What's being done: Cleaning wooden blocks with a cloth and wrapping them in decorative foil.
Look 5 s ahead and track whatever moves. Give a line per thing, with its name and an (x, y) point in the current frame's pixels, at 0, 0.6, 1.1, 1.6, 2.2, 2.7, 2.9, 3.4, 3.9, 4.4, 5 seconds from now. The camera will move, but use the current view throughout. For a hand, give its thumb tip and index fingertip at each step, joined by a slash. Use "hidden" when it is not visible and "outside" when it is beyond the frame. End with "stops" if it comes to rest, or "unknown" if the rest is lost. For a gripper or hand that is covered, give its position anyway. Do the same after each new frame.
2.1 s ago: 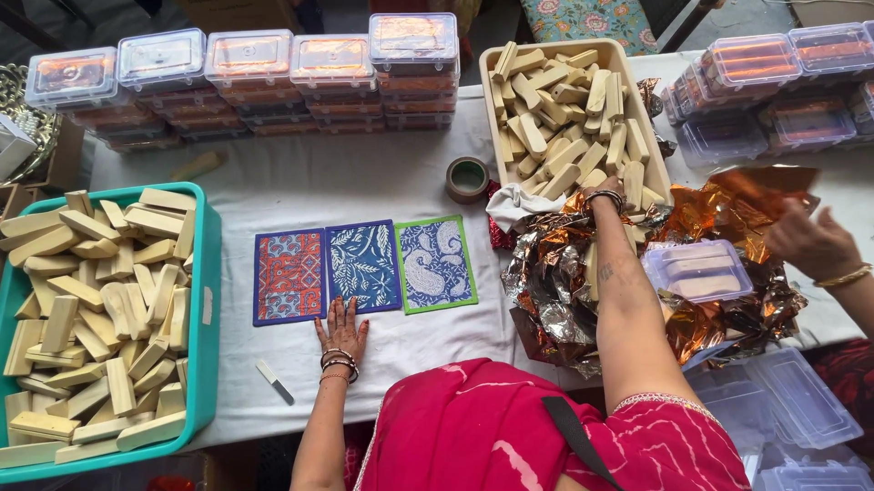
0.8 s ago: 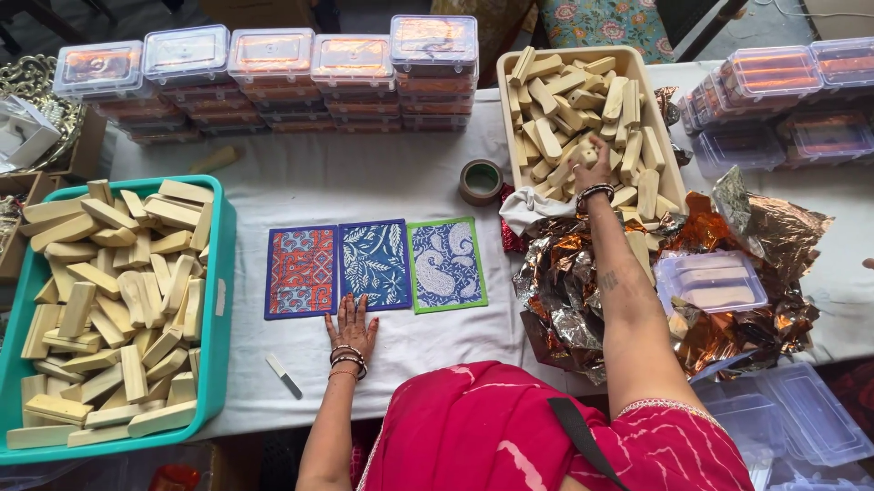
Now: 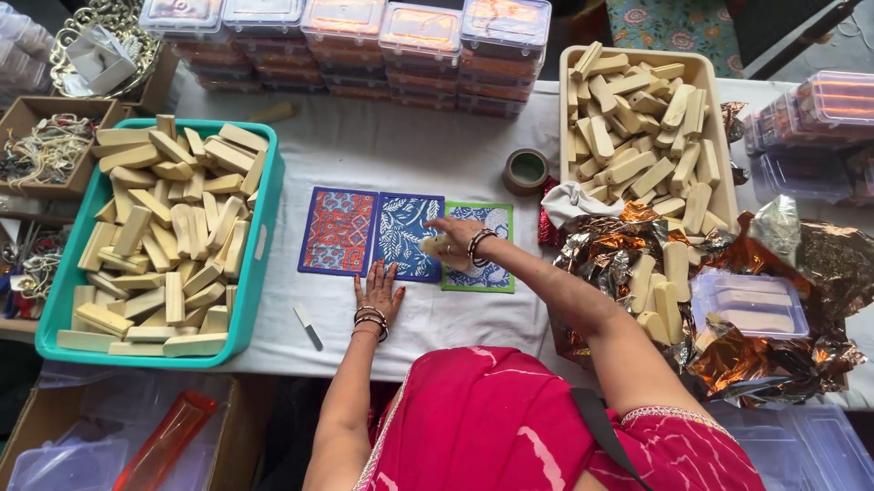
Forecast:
pale wooden block: (434, 247) (433, 257) (433, 257) (433, 257) (431, 262) (438, 272) (466, 261) (459, 259) (423, 271) (423, 272) (437, 273)
white cloth: (571, 205) (595, 208) (473, 247) (471, 269) (474, 278) (468, 267) (413, 275) (484, 254) (432, 277) (461, 260) (452, 254)
left hand: (402, 287)/(393, 261) (403, 289)/(394, 263) (403, 291)/(393, 265) (405, 287)/(399, 256) (412, 274)/(413, 248) (428, 274)/(426, 274) (438, 273)/(446, 286) (435, 266)/(450, 262) (414, 281)/(426, 259) (406, 289)/(406, 276) (424, 276)/(428, 282)
right hand: (433, 251)/(428, 228) (552, 196)/(558, 169) (483, 239)/(479, 218) (467, 289)/(469, 265) (478, 299)/(467, 278) (463, 284)/(462, 269) (409, 283)/(414, 270) (499, 236)/(484, 237) (405, 286)/(416, 292) (441, 266)/(452, 263) (446, 249)/(454, 255)

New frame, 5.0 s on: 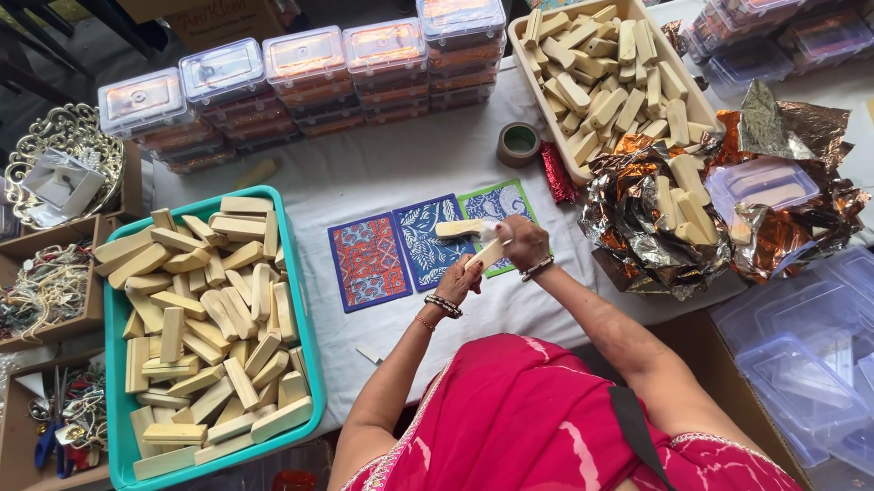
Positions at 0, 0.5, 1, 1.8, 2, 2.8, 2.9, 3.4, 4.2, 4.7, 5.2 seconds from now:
pale wooden block: (486, 255) (485, 255) (474, 275) (472, 263) (459, 245) (398, 228) stops
pale wooden block: (460, 228) (460, 228) (460, 228) (460, 228) (460, 228) (465, 227) (463, 228) (498, 243) (487, 237) (468, 264) (480, 265)
white cloth: (493, 232) (488, 242) (484, 266) (483, 247) (501, 245) (513, 246) (514, 244) (460, 260) (488, 230) (485, 260) (488, 228)
left hand: (479, 261)/(482, 266) (500, 293)/(485, 273) (479, 284)/(477, 250) (476, 265)/(478, 266) (455, 255)/(456, 260) (451, 244)/(451, 221) (455, 251)/(449, 228) (477, 262)/(483, 265) (484, 261)/(477, 240) (468, 271)/(468, 256) (477, 268)/(472, 266)
right hand: (499, 222)/(504, 227) (476, 250)/(481, 240) (473, 286)/(485, 279) (482, 243)/(492, 242) (508, 231)/(519, 236) (516, 262)/(516, 241) (518, 260)/(516, 242) (469, 265)/(466, 254) (479, 235)/(477, 240) (478, 275)/(472, 271) (481, 242)/(493, 230)

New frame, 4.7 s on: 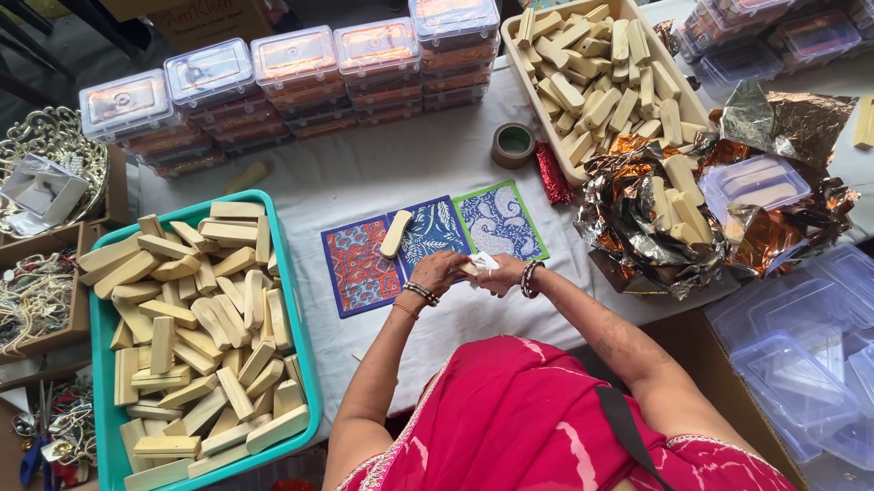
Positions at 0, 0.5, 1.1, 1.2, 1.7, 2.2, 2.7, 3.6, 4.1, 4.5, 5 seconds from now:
pale wooden block: (467, 267) (479, 268) (483, 261) (482, 254) (487, 265) (468, 273) (494, 245) (480, 255) (469, 275) (460, 250) (485, 261)
white cloth: (483, 263) (487, 231) (490, 222) (493, 226) (488, 251) (493, 260) (462, 270) (483, 249) (483, 270) (490, 229) (488, 230)
left hand: (466, 274)/(466, 260) (476, 271)/(471, 268) (473, 261)/(480, 263) (471, 257)/(480, 259) (478, 273)/(465, 253) (468, 290)/(458, 261) (475, 278)/(471, 288) (487, 290)/(479, 280) (473, 288)/(473, 263) (452, 257)/(453, 263) (472, 264)/(478, 277)
right hand: (477, 278)/(471, 274) (480, 245)/(492, 233) (498, 221)/(497, 220) (508, 212)/(498, 222) (475, 255)/(475, 255) (483, 272)/(484, 272) (463, 280)/(468, 261) (473, 258)/(473, 253) (476, 287)/(478, 286) (481, 239)/(496, 225) (500, 223)/(501, 229)

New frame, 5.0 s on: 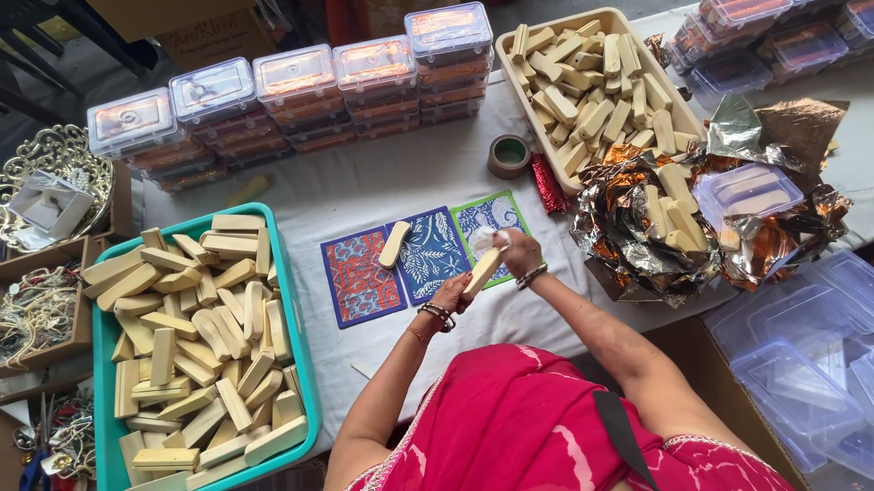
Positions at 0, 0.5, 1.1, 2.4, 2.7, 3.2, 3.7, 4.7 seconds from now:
pale wooden block: (393, 243) (393, 243) (393, 243) (393, 243) (393, 243) (392, 244) (492, 248) (463, 280)
pale wooden block: (482, 270) (478, 255) (466, 280) (475, 280) (448, 259) (435, 262) stops
white cloth: (485, 240) (487, 252) (486, 264) (472, 249) (501, 241) (499, 252) (460, 273) (475, 277)
left hand: (470, 273)/(476, 286) (472, 280)/(468, 257) (472, 294)/(464, 270) (469, 272)/(478, 282) (451, 272)/(441, 254) (392, 261)/(381, 241) (470, 272)/(479, 279) (463, 285)/(470, 260)
right hand: (496, 232)/(497, 239) (473, 263)/(477, 254) (480, 273)/(484, 274) (484, 249)/(488, 248) (500, 251)/(507, 225) (513, 274)/(501, 263) (463, 271)/(462, 265) (466, 281)/(467, 285)

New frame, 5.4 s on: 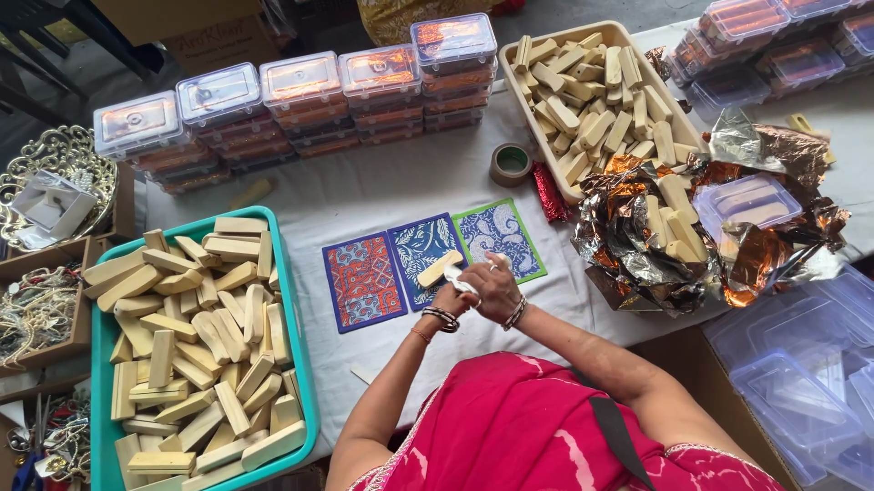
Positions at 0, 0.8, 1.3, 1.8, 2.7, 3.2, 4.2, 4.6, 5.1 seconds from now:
pale wooden block: (489, 266) (431, 256) (433, 258) (436, 274) (436, 274) (436, 274) (436, 274) (444, 280) (445, 284)
pale wooden block: (438, 269) (438, 269) (450, 265) (485, 302) (471, 296) (468, 281) (435, 263) (436, 274) (438, 279)
white cloth: (460, 282) (506, 283) (509, 272) (489, 288) (476, 300) (495, 262) (505, 270) stops
left hand: (474, 292)/(470, 297) (441, 274)/(420, 263) (451, 279)/(439, 286) (482, 287)/(488, 304) (470, 306)/(480, 275) (472, 290)/(463, 283) (434, 282)/(429, 260) (435, 289)/(426, 274) (435, 295)/(422, 281)
right hand: (461, 285)/(464, 275) (496, 298)/(500, 262) (511, 281)/(502, 270) (484, 278)/(483, 279) (465, 308)/(470, 308) (478, 269)/(486, 269) (495, 293)/(501, 265) (496, 302)/(501, 265) (515, 290)/(505, 273)

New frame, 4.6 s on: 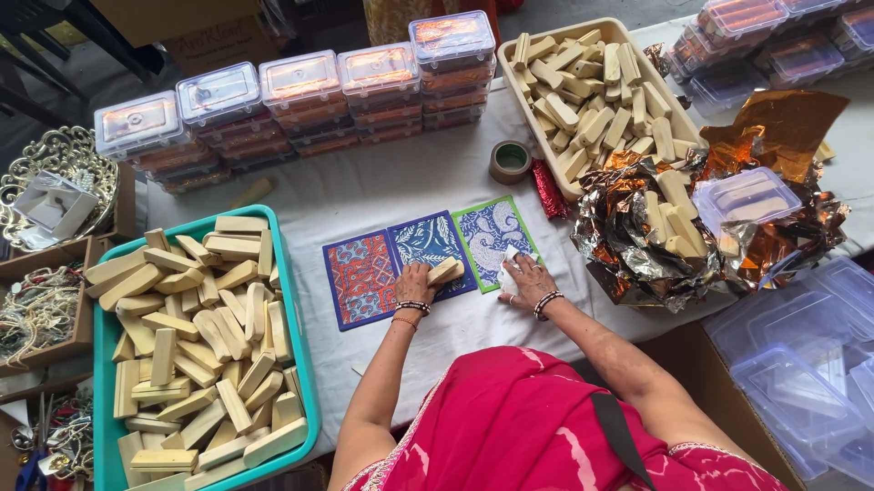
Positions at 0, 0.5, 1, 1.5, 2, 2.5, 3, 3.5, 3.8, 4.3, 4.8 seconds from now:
pale wooden block: (449, 276) (450, 280) (456, 284) (464, 281) (465, 275) (489, 259) (485, 264) (502, 272) (523, 287) (504, 285) (480, 274)
pale wooden block: (441, 270) (439, 273) (434, 279) (433, 280) (433, 278) (477, 259) (481, 271) (488, 272) (505, 291) (482, 277) (457, 271)
white cloth: (509, 267) (512, 268) (512, 270) (515, 270) (515, 266) (483, 274) (502, 252) (497, 269) (500, 279) (509, 283) (484, 271)
left hand: (440, 285)/(430, 270) (440, 292)/(426, 278) (442, 298)/(425, 286) (441, 299)/(422, 287) (443, 298)/(423, 286) (486, 286)/(486, 288) (482, 276)/(478, 284) (511, 310)/(481, 287) (479, 299)/(492, 248) (465, 295)/(469, 277) (503, 318)/(498, 309)
right hand: (500, 299)/(505, 262) (520, 286)/(510, 269) (515, 290)/(511, 271) (515, 289)/(512, 271) (516, 283)/(513, 268) (488, 296)/(481, 280) (508, 229)/(494, 244) (485, 278)/(476, 266) (495, 290)/(481, 283) (500, 281)/(500, 282) (493, 285)/(491, 280)

